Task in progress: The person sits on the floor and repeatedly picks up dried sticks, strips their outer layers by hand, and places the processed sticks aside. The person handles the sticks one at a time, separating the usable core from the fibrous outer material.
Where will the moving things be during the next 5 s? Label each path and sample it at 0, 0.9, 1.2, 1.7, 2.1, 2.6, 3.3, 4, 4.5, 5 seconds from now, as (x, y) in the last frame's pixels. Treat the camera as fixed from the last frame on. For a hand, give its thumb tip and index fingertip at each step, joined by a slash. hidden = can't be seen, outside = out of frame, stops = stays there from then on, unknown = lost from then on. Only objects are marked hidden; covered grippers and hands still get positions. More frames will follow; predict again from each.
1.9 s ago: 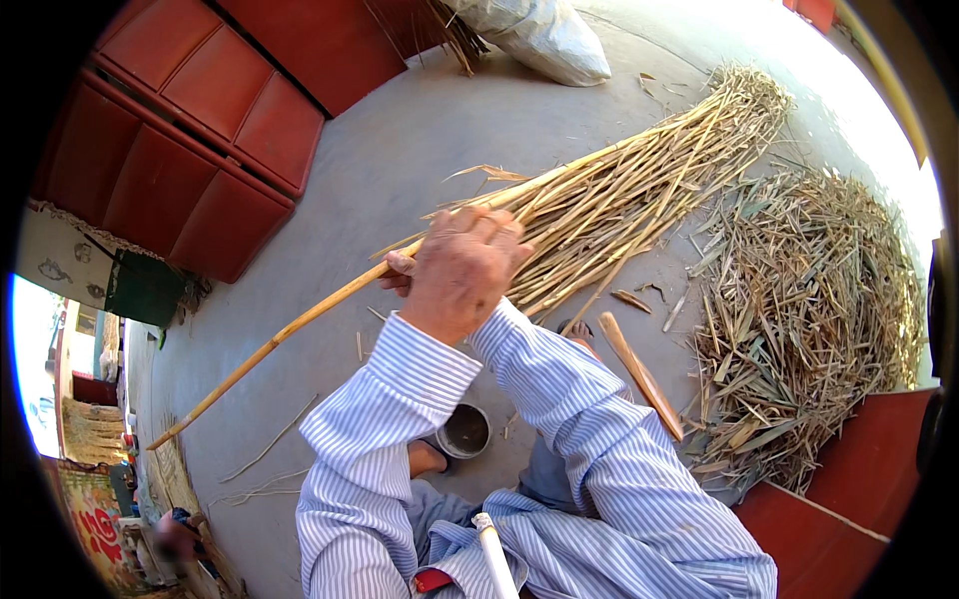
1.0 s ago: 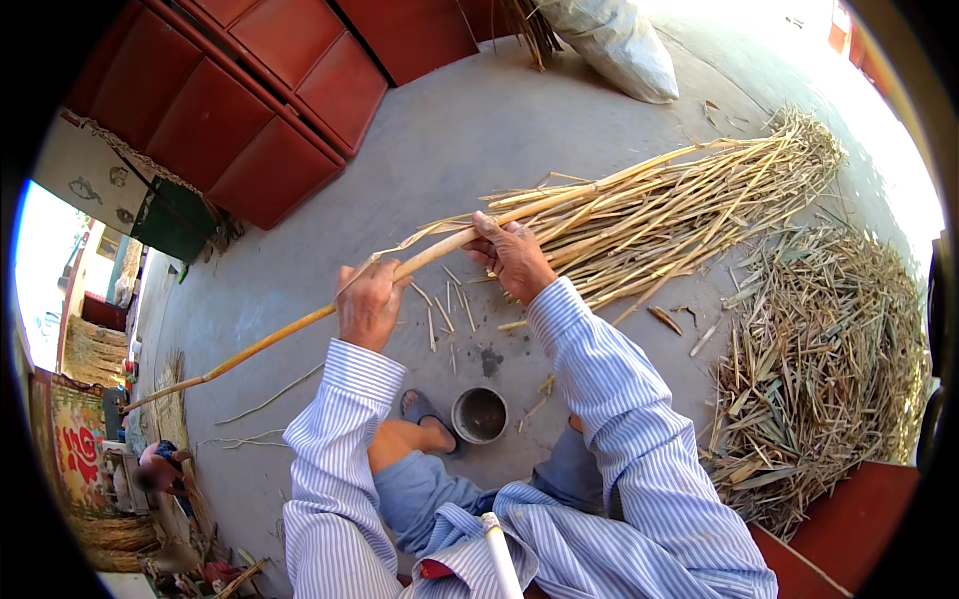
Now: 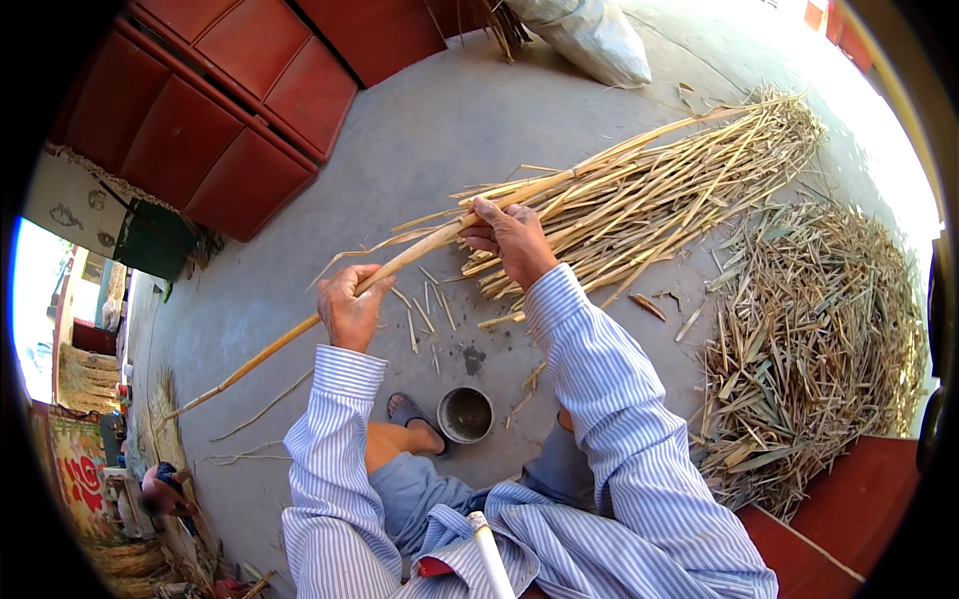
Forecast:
long crooked dried stalk: (447, 234) (438, 238) (452, 234) (432, 231) (439, 232) (432, 246) (414, 255) (401, 267) (432, 276) (428, 279)
tan husk strip with leaf: hidden hidden (294, 149) (539, 305) (671, 400) hidden hidden hidden hidden hidden
left hand: (388, 280)/(374, 271) (388, 269)/(373, 266) (320, 178)/(312, 187) (429, 247)/(418, 227) (327, 302)/(312, 304) (417, 267)/(401, 261) (391, 280)/(387, 286) (371, 289)/(365, 285) (428, 285)/(425, 277) (419, 289)/(417, 281)
right hand: (480, 196)/(471, 211) (470, 207)/(463, 219) (472, 207)/(468, 218) (475, 196)/(468, 208) (507, 184)/(501, 195) (466, 209)/(460, 224) (450, 214)/(453, 218) (532, 183)/(535, 179) (506, 214)/(519, 223) (573, 193)/(579, 176)

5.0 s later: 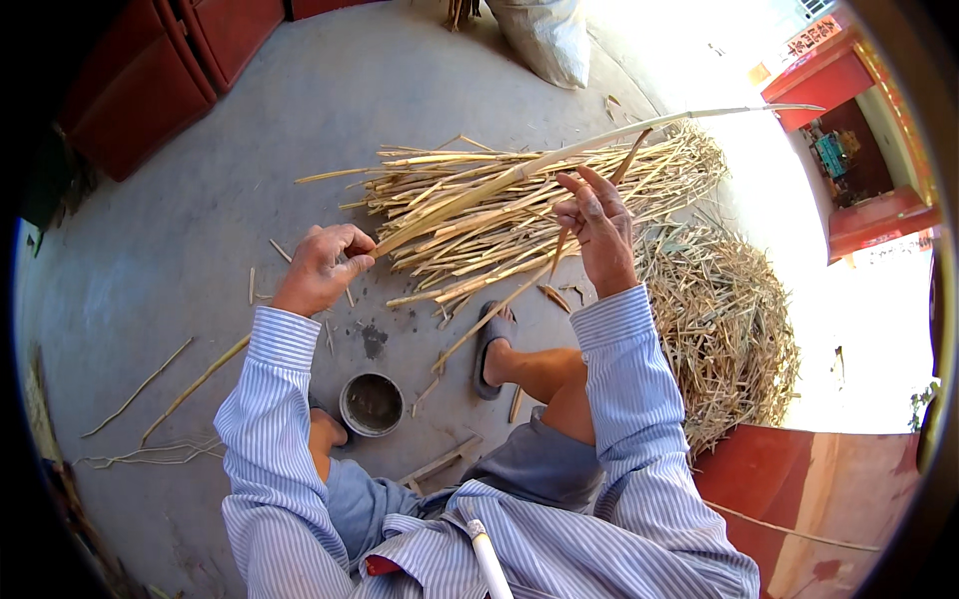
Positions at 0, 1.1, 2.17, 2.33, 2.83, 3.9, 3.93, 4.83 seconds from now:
long crooked dried stalk: (382, 249) (269, 294) (288, 371) (290, 364) (334, 271) (351, 241) (351, 241) (282, 268)
narrow brown husk strip: (607, 187) (672, 217) hidden hidden hidden hidden hidden hidden
left hand: (369, 260)/(366, 250) (348, 244)/(336, 240) (411, 309)/(390, 301) (412, 307)/(396, 299) (345, 260)/(336, 259) (346, 258)/(338, 247) (346, 258)/(339, 247) (316, 248)/(307, 251)
right hand: (585, 189)/(580, 172) (696, 244)/(687, 244) (399, 403)/(401, 395) (391, 393)/(393, 387) (395, 236)/(382, 217) (416, 188)/(408, 197) (413, 190)/(405, 200) (544, 145)/(530, 144)

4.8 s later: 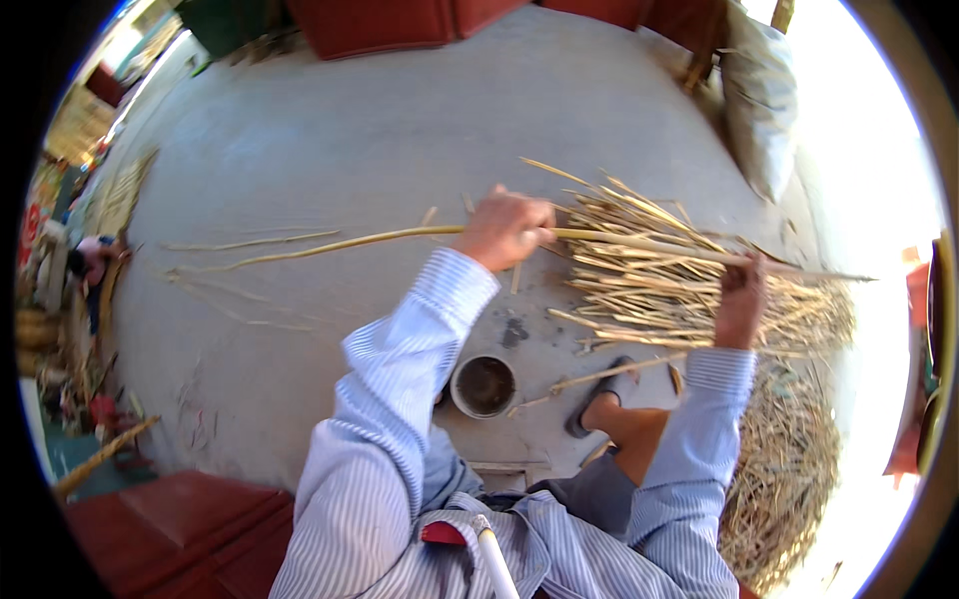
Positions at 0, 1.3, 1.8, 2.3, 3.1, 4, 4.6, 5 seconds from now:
long crooked dried stalk: (502, 232) (624, 239) (595, 251) (663, 282) (641, 316) (639, 316) (621, 304) (350, 268)
left hand: (552, 237)/(541, 233) (504, 224)/(499, 216) (510, 237)/(507, 229) (503, 249)/(502, 239) (585, 307)/(555, 294) (591, 304)/(572, 288) (584, 285)/(571, 278) (539, 293)/(549, 286)
right hand: (758, 261)/(746, 251) (770, 279)/(764, 275) (802, 389)/(783, 374) (765, 287)/(755, 279) (758, 282)/(746, 281) (721, 280)/(707, 267) (724, 271)/(716, 268) (770, 292)/(762, 285)

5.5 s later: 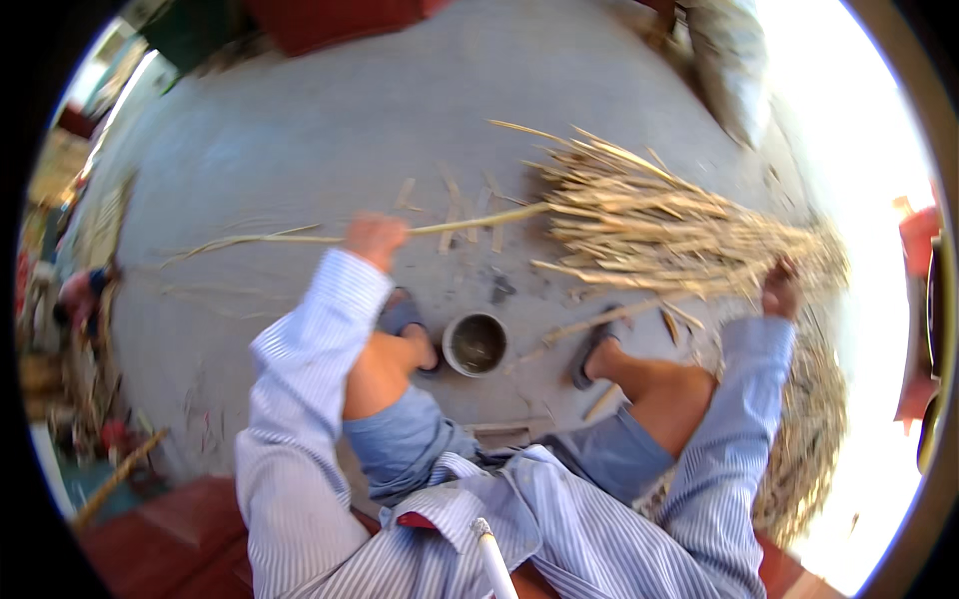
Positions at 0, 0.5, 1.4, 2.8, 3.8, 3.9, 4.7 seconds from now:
long crooked dried stalk: (360, 238) (275, 276) (309, 245) stops
long yellow dried stalk: (652, 304) (652, 304) (698, 263) (671, 190) (674, 175) (661, 174) (654, 163)
left hand: (394, 243)/(392, 243) (304, 292)/(308, 290) (498, 225)/(488, 201) (595, 218)/(596, 188) (456, 173)/(439, 174) (508, 180)/(489, 168) (479, 186)/(458, 181)
right hand: (788, 261)/(786, 257) (651, 338)/(647, 345) (662, 272)/(657, 275) (572, 188)/(555, 184) (680, 178)/(664, 179) (645, 173)/(627, 176) (672, 167)/(657, 162)

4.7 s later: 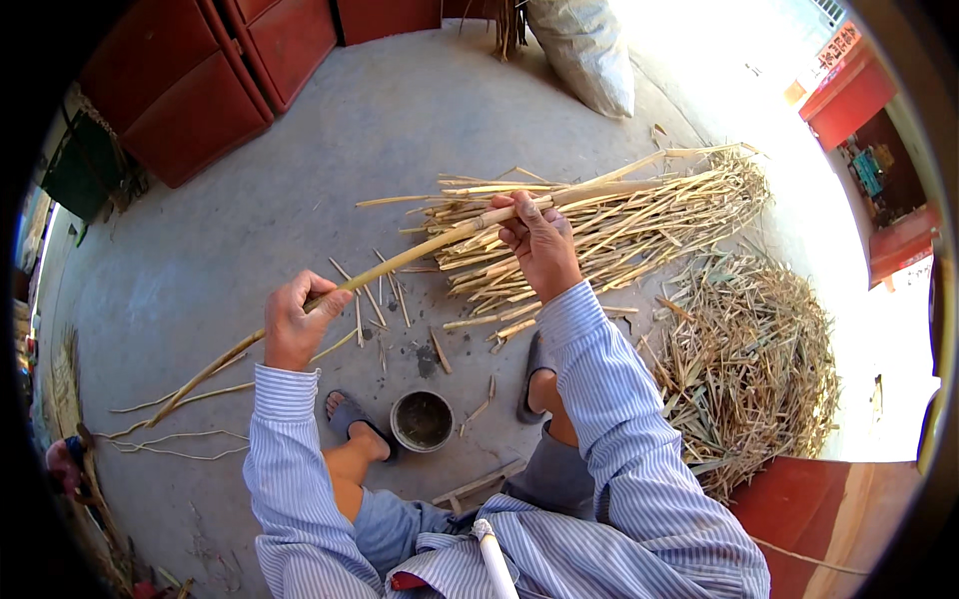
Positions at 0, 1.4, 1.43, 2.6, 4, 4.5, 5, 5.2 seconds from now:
long yellow dried stalk: (457, 234) (455, 241) (455, 242) (416, 270) (395, 270) (337, 309) (361, 290) (387, 284)
left hand: (347, 293)/(330, 294) (355, 308)/(341, 308) (357, 308)/(342, 308) (386, 291)/(376, 285) (379, 290)/(369, 283) (330, 310)/(328, 303) (330, 319)/(317, 316) (335, 325)/(323, 322)
right hand: (524, 195)/(510, 194) (530, 199)/(516, 202) (531, 197)/(519, 202) (496, 214)/(489, 221) (463, 227)/(458, 228) (540, 192)/(536, 196) (548, 187)/(542, 194) (563, 189)/(552, 186)

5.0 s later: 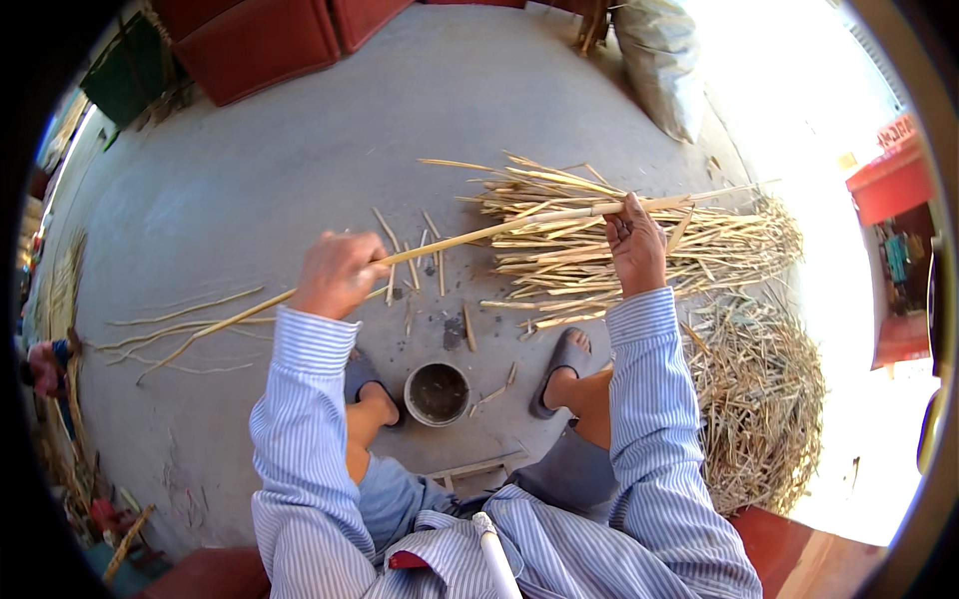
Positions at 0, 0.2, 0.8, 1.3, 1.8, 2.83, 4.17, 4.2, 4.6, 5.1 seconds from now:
long yellow dried stalk: (427, 249) (458, 249) (457, 244) (445, 249) (440, 260) (467, 264) (379, 274) (382, 267) (298, 246) (280, 309)
left hand: (387, 270)/(373, 265) (389, 278)/(376, 272) (389, 275)/(378, 262) (390, 262)/(382, 256) (402, 266)/(396, 259) (454, 276)/(439, 268) (411, 284)/(394, 278) (410, 280)/(392, 274) (371, 256)/(366, 248) (424, 298)/(419, 294)
right hand: (635, 197)/(626, 202) (650, 203)/(639, 197) (594, 198)/(585, 211) (657, 213)/(649, 219) (675, 235)/(664, 228) (762, 298)/(749, 291) (683, 245)/(674, 246) (681, 246)/(673, 247) (601, 245)/(597, 249) (434, 302)/(434, 306)

